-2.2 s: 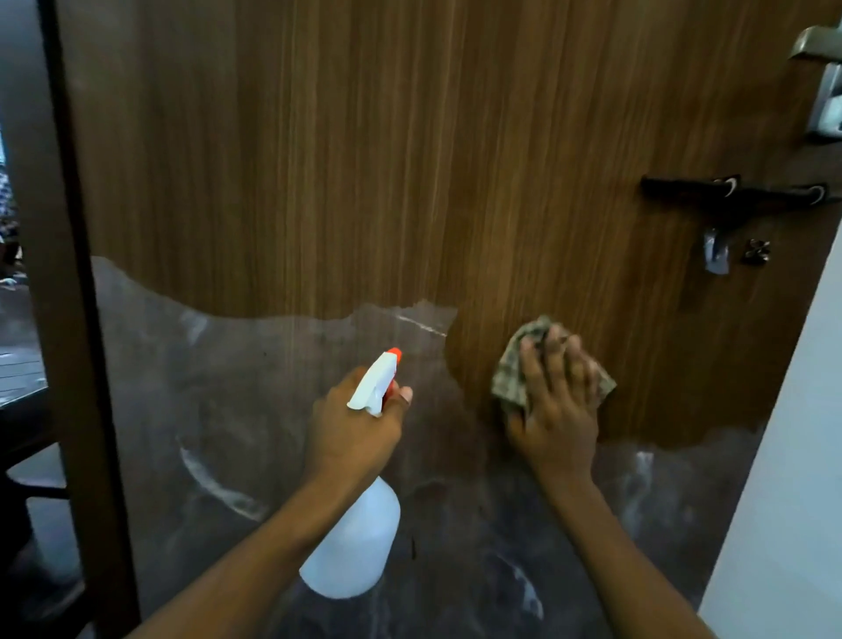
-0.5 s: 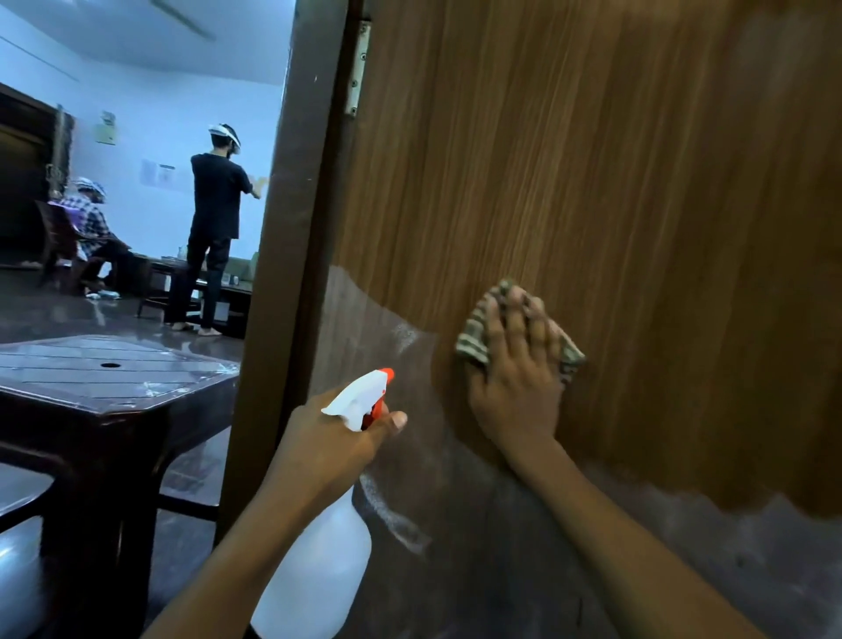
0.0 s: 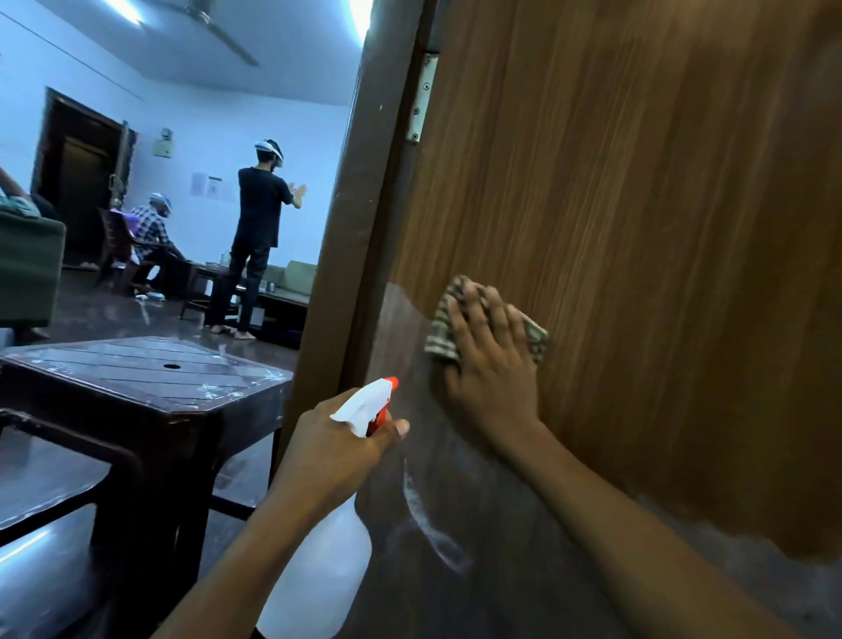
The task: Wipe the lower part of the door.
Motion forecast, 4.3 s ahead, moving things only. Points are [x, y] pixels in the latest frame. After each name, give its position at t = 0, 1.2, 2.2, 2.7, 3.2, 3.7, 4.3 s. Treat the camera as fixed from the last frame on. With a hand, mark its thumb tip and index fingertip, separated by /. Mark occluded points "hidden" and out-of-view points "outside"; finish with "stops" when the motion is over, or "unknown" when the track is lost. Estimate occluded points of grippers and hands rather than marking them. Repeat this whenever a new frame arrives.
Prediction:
white spray bottle with orange nozzle: [331, 530] [302, 629] outside outside outside outside outside
green checked cloth: [480, 325] [540, 436] [600, 534] [624, 589] [694, 590] [779, 600] outside
left hand: [409, 419]/[387, 384] [385, 525]/[374, 474] [510, 549]/[505, 497] [587, 586]/[575, 544] [671, 608]/[652, 550] outside/[770, 611] outside
right hand: [450, 358]/[457, 300] [503, 461]/[523, 403] [576, 563]/[577, 500] [601, 608]/[587, 552] [665, 615]/[672, 553] [734, 623]/[762, 566] outside

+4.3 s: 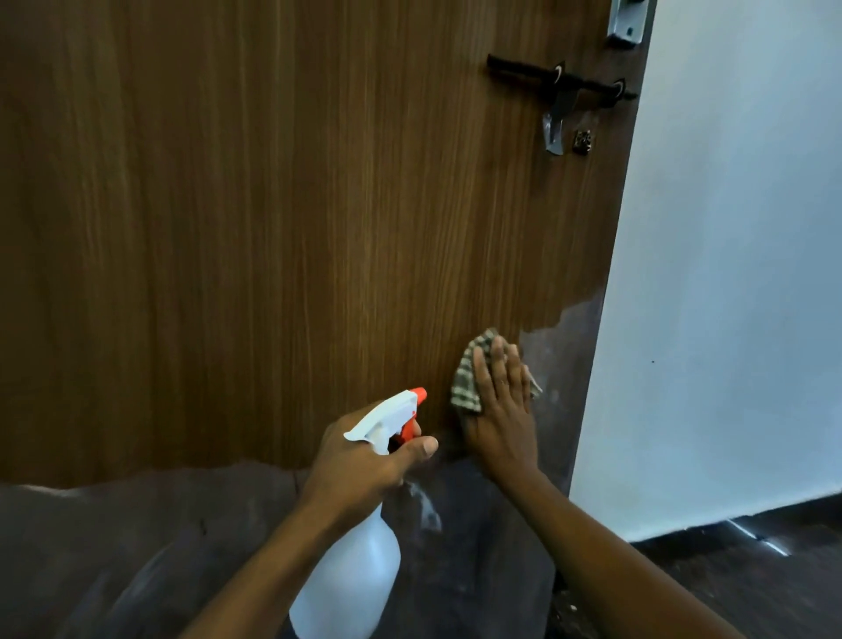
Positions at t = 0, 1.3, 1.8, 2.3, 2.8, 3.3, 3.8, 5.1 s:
white spray bottle with orange nozzle: [362, 534] [489, 563] [467, 613] outside outside outside outside outside
green checked cloth: [487, 372] [575, 425] [553, 475] [495, 492] [438, 499] [375, 515] [307, 510] [146, 559]
left hand: [431, 435]/[412, 395] [545, 478]/[490, 438] [505, 518]/[472, 472] [440, 532]/[422, 511] [374, 559]/[349, 512] [280, 573]/[256, 540] [193, 616]/[168, 556] outside
right hand: [459, 395]/[484, 348] [562, 435]/[594, 403] [526, 500]/[548, 446] [474, 522]/[477, 470] [421, 532]/[414, 478] [365, 555]/[343, 501] [296, 555]/[262, 502] [145, 607]/[86, 554]

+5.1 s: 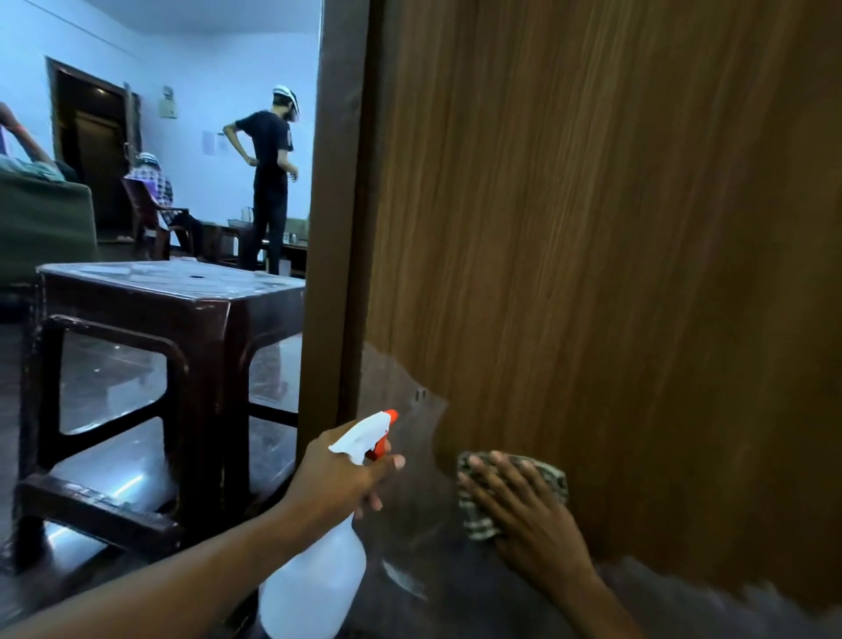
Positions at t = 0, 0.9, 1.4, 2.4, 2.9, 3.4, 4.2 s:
white spray bottle with orange nozzle: [329, 543] [253, 572] [267, 609] outside outside outside outside
green checked cloth: [507, 491] [382, 399] [432, 450] [595, 584] [664, 617] [793, 638] outside
left hand: [404, 460]/[386, 430] [325, 484]/[317, 469] [336, 522]/[333, 491] [429, 567]/[420, 542] [553, 621]/[547, 601] outside/[637, 621] outside
right hand: [501, 530]/[471, 470] [365, 434]/[348, 384] [411, 479]/[403, 424] [577, 607]/[570, 545] [621, 623]/[690, 603] [747, 611]/[825, 636] outside/[789, 627]

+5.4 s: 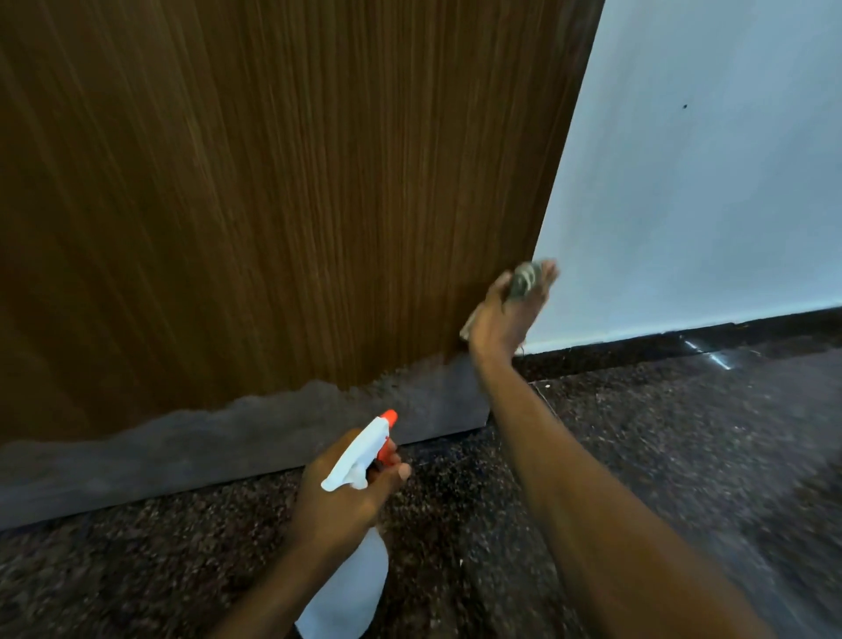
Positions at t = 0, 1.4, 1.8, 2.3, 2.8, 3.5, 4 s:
white spray bottle with orange nozzle: [355, 547] [356, 574] [328, 575] [335, 590] [270, 628] outside outside
green checked cloth: [517, 286] [455, 418] [460, 362] [497, 408] [439, 392] [338, 404] [329, 390]
left hand: [407, 467]/[397, 433] [403, 470]/[380, 448] [358, 467]/[337, 434] [377, 497]/[371, 465] [312, 497]/[292, 471] [270, 505]/[253, 497] [235, 503]/[220, 496]
right hand: [506, 270]/[551, 259] [442, 402]/[479, 416] [425, 361]/[472, 347] [515, 390]/[498, 400] [400, 392]/[442, 383] [349, 435]/[302, 410] [340, 424]/[293, 393]

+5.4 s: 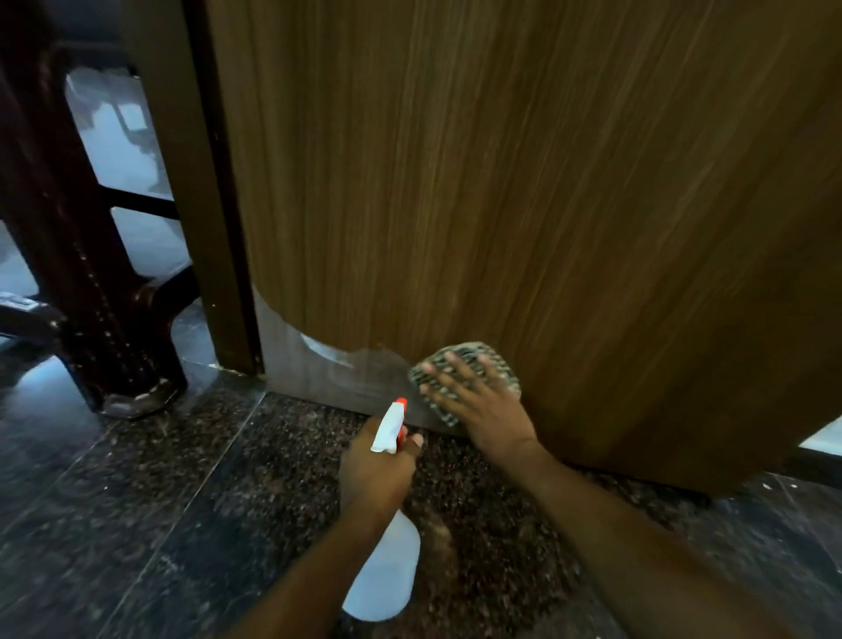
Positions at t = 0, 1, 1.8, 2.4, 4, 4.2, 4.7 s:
white spray bottle with orange nozzle: [391, 527] [301, 516] [232, 471] [226, 478] [311, 468] [319, 448] [389, 336]
green checked cloth: [460, 378] [460, 404] [291, 310] [281, 288] [442, 319] [458, 209] [580, 287]
left hand: [419, 433]/[406, 419] [322, 414]/[290, 427] [243, 388]/[227, 385] [238, 394]/[224, 399] [339, 382]/[323, 365] [349, 359]/[333, 350] [421, 232]/[404, 224]
right hand: [465, 411]/[427, 384] [469, 426]/[430, 401] [297, 339]/[256, 307] [298, 316]/[253, 278] [446, 306]/[446, 311] [463, 202]/[486, 206] [583, 276]/[630, 273]

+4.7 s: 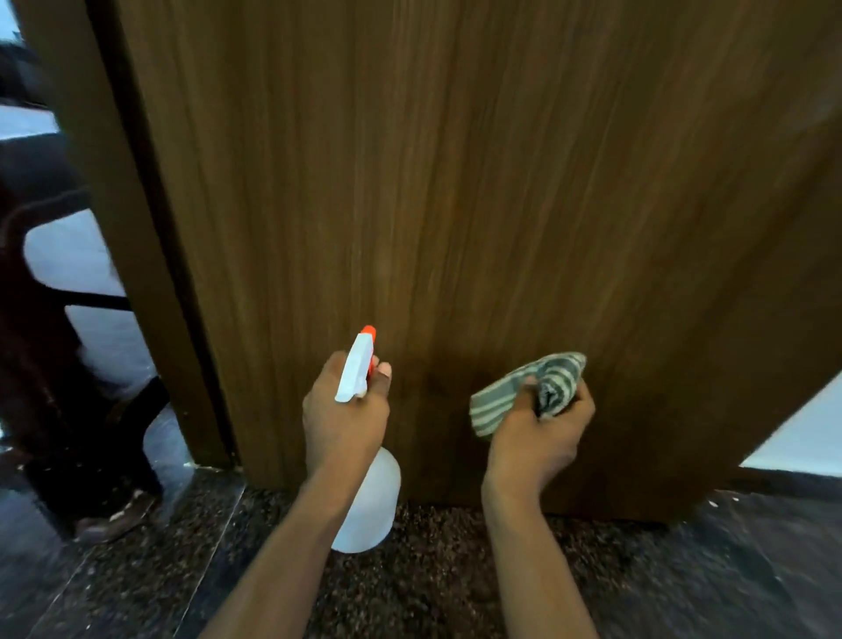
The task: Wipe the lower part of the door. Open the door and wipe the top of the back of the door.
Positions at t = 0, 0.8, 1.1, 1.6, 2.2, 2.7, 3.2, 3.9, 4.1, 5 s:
green checked cloth: [530, 390] outside hidden hidden hidden hidden hidden hidden hidden hidden
right hand: [531, 382]/[570, 373] outside unknown

